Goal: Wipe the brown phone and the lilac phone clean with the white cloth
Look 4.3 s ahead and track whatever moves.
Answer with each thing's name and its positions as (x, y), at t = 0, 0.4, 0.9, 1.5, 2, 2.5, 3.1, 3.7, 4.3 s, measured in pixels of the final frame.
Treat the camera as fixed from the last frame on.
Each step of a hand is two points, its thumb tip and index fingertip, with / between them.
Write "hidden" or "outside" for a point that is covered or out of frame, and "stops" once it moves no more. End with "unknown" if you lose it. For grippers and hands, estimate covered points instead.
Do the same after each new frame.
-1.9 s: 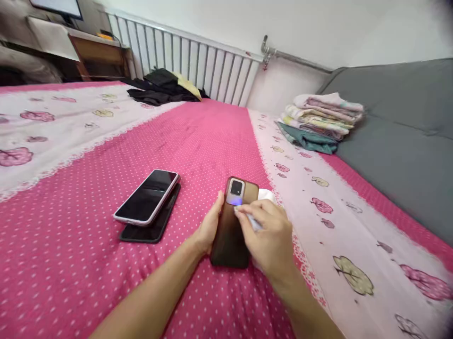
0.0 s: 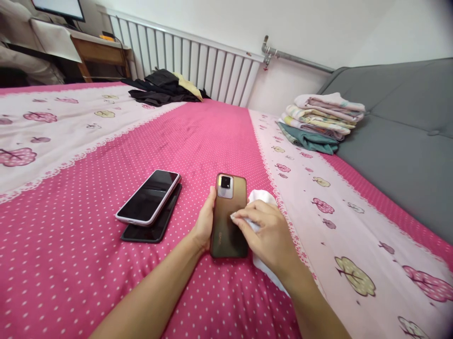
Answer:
brown phone: (229, 216) (221, 208) (234, 219) (230, 211) (237, 230) (224, 205) (224, 208) (231, 219) (219, 201)
white cloth: (262, 200) (261, 206) (262, 253) (264, 211) (264, 270) (261, 213) (269, 264) (268, 262) (265, 227)
left hand: (215, 189)/(248, 198) (203, 185)/(235, 194) (219, 191)/(254, 202) (218, 189)/(255, 200) (228, 198)/(265, 219) (206, 185)/(240, 192) (201, 185)/(239, 192) (213, 187)/(253, 211) unknown
right hand: (237, 216)/(232, 218) (229, 238)/(225, 243) (246, 205)/(243, 205) (220, 237)/(215, 241) (243, 207)/(238, 206) (217, 239)/(212, 243) (245, 217)/(240, 218) (254, 203)/(249, 202) (216, 243)/(218, 221)

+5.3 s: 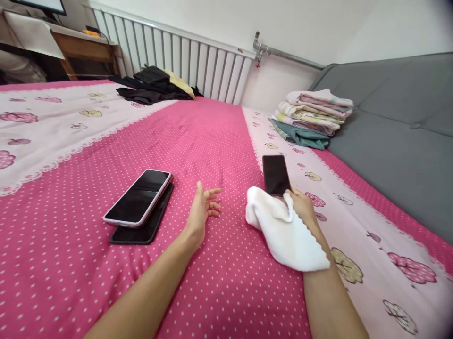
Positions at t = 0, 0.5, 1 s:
left hand: (202, 179)/(223, 191) (207, 182)/(222, 196) (209, 187)/(219, 196)

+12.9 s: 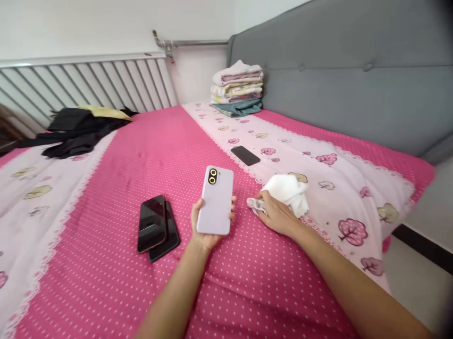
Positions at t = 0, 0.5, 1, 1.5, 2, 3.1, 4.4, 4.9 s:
lilac phone: (216, 201) (233, 215) (240, 218) (238, 218) (238, 218) (235, 217) (241, 221) (233, 215)
white cloth: (285, 192) (293, 190) (297, 187) (293, 190) (293, 190) (294, 189) (296, 189) (288, 195)
left hand: (206, 199)/(226, 190) (224, 208)/(250, 207) (231, 212)/(256, 211) (230, 211)/(252, 210) (231, 210)/(252, 210) (228, 210)/(250, 206) (237, 217)/(258, 216) (219, 205)/(238, 203)
right hand: (260, 209)/(257, 200) (267, 201)/(265, 192) (265, 192)/(260, 189) (251, 204)/(248, 203) (253, 203)/(250, 202) (255, 200)/(252, 199) (261, 195)/(259, 193) (242, 219)/(240, 220)

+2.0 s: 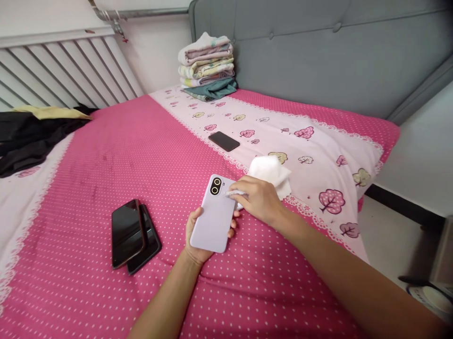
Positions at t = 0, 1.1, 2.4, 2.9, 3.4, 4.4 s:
lilac phone: (214, 214) (212, 213) (218, 217) (211, 211) (189, 206) (197, 209)
white cloth: (270, 173) (270, 173) (272, 172) (265, 180) stops
left hand: (205, 207)/(231, 201) (202, 208)/(228, 198) (212, 214)/(237, 207) (196, 202)/(216, 197) (201, 201)/(196, 202) (195, 207)/(204, 196)
right hand: (231, 194)/(228, 194) (233, 191)/(230, 190) (237, 184)/(235, 182) (221, 214)/(220, 214) (225, 214)/(221, 214) (230, 199)/(227, 197)

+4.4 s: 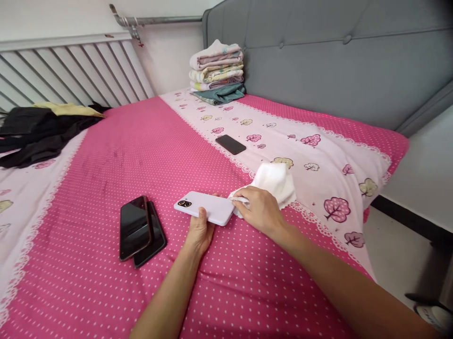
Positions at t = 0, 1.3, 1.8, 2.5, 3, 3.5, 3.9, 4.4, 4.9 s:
lilac phone: (205, 207) (215, 213) stops
white cloth: (273, 183) (273, 183) (276, 181) (276, 183) (276, 185) (296, 187) (296, 182) (288, 189) (284, 189)
left hand: (203, 205)/(210, 196) (214, 228)/(202, 194) (215, 227)/(202, 193) (215, 227)/(203, 194) (214, 229)/(202, 198) (215, 230)/(203, 199) (215, 227)/(202, 196) (218, 224)/(193, 193) (218, 225)/(195, 193)
right hand: (236, 200)/(232, 198) (237, 205)/(234, 203) (256, 199)/(256, 198) unknown

